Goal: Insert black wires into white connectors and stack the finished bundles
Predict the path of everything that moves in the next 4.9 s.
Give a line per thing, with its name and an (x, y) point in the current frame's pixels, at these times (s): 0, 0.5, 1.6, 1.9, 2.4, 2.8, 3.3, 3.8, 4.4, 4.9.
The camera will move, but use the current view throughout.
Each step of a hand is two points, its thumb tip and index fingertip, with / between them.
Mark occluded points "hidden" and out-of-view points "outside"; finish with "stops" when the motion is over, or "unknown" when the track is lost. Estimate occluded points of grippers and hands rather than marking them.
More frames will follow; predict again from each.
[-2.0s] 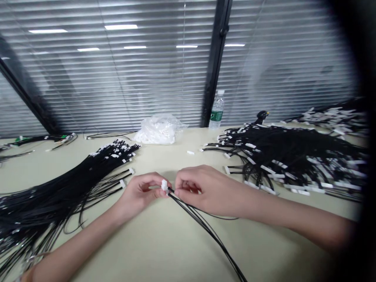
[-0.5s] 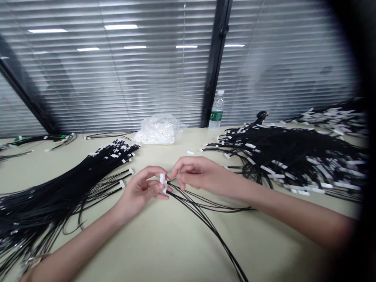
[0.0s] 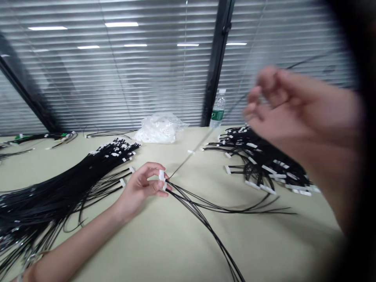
black wire bundle with white connectors: (169, 190) (171, 194) (171, 196) (171, 197) (171, 197) (171, 197) (171, 199) (171, 199) (170, 195) (169, 195)
left hand: (165, 182)/(164, 171) (167, 188)/(166, 176) (166, 188)/(162, 176) (166, 189)/(162, 178) (167, 189)/(163, 178) (166, 190)/(166, 178) (169, 194)/(170, 181) (170, 191)/(166, 181) (168, 184)/(165, 174) (168, 184)/(165, 174)
right hand: (280, 91)/(255, 73) (327, 68)/(308, 43) (184, 176)/(184, 180) (182, 177)/(182, 178) (183, 178)/(184, 181) (181, 183)/(183, 186) (180, 185)/(185, 190) (182, 180)/(182, 181) (199, 137)/(199, 147) (192, 147)/(187, 141)

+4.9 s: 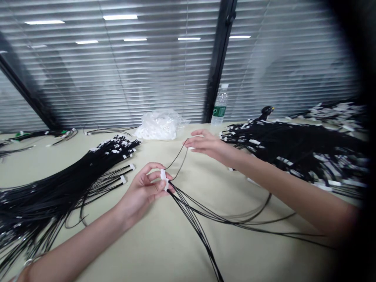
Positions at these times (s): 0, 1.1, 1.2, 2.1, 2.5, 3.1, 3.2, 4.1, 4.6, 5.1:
left hand: (169, 181)/(166, 171) (171, 185)/(170, 173) (171, 186)/(170, 173) (175, 191)/(174, 183) (174, 189)/(173, 180) (173, 190)/(172, 178) (172, 188)/(171, 178) stops
right hand: (194, 143)/(189, 138) (179, 188)/(185, 192) (180, 188)/(186, 193) (192, 193)/(194, 196) (188, 189)/(191, 191) (188, 180)/(193, 185) (186, 179)/(185, 180) (269, 88)/(259, 82) (184, 173)/(185, 176) (185, 176)/(187, 177)

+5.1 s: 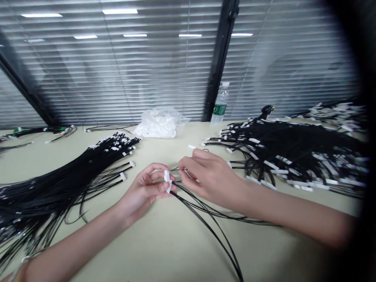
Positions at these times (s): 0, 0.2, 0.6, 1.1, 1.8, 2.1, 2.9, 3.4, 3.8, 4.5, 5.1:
left hand: (170, 183)/(169, 173) (171, 183)/(168, 172) (171, 185)/(169, 176) (170, 184)/(168, 174) (168, 179)/(166, 171) (170, 182)/(168, 172) (173, 189)/(171, 181) (173, 187)/(171, 180) (173, 191)/(170, 182) (173, 191)/(171, 184) (175, 186)/(170, 178)
right hand: (184, 172)/(187, 174) (183, 174)/(188, 175) (182, 176)/(186, 178) (180, 175)/(182, 175) (195, 136)/(193, 141) (199, 130)/(197, 131) (158, 149)/(157, 151) (197, 167)/(193, 164) (182, 188)/(183, 195) (182, 191)/(185, 196) (209, 144)/(196, 138)

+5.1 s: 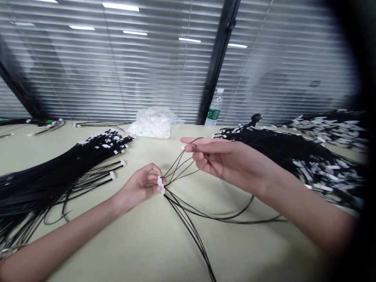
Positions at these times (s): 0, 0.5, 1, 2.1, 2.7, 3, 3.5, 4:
left hand: (166, 186)/(162, 178) (166, 187)/(160, 178) (166, 187)/(161, 178) (166, 188)/(161, 178) (164, 188)/(161, 185) (164, 189)/(161, 185) (165, 192)/(158, 190) (163, 190)/(155, 187)

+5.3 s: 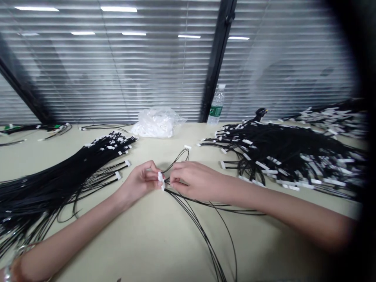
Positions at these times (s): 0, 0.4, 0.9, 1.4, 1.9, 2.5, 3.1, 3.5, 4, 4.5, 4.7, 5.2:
black wire bundle with white connectors: (167, 190) (168, 190) (168, 190) (168, 192) (169, 194) (169, 194) (169, 193) (169, 193) (168, 190) (172, 198) (170, 192) (169, 186)
left hand: (167, 184)/(160, 175) (167, 184)/(159, 175) (167, 184)/(160, 175) (167, 185)/(161, 177) (167, 186)/(161, 176) (168, 186)/(162, 177) (168, 185)/(162, 177) (168, 185)/(165, 179) (167, 183)/(163, 175) (169, 191)/(165, 182) (169, 186)/(165, 180) (165, 182)/(159, 171)
right hand: (174, 183)/(178, 188) (180, 182)/(184, 186) (220, 111)/(212, 100) (224, 108)/(222, 100) (173, 174)/(176, 177) (176, 175)/(178, 180) (175, 172)/(178, 176) (174, 177)/(176, 179) (187, 155)/(189, 150) (187, 147)/(182, 152) (186, 152)/(183, 139) (181, 182)/(192, 190)

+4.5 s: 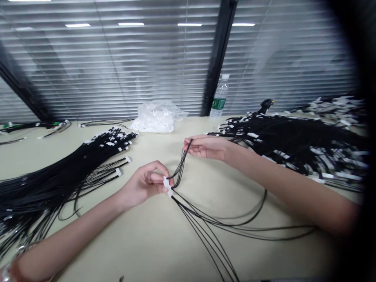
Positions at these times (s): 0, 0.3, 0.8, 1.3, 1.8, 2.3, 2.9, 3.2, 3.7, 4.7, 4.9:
black wire bundle with white connectors: (173, 195) (172, 190) (170, 183) (167, 180) (165, 180) (166, 183) (168, 187) (167, 188) (167, 188) (170, 198) (170, 196)
left hand: (170, 188)/(166, 179) (170, 184)/(166, 177) (166, 179)/(160, 168) (163, 173)/(157, 162) (162, 173)/(156, 163) (164, 176)/(157, 167) (165, 179)/(156, 171) (164, 179)/(156, 172) (165, 179)/(157, 172) (166, 191)/(160, 180) (167, 186)/(162, 178)
right hand: (188, 142)/(183, 147) (187, 147)/(184, 133) (182, 180)/(194, 188) (186, 155)/(177, 160) (300, 37)/(280, 46) (180, 164)/(179, 169) (175, 167)/(182, 172) (176, 169)/(182, 173) (179, 168)/(180, 176) (180, 152)/(183, 137) (186, 141)/(192, 133)

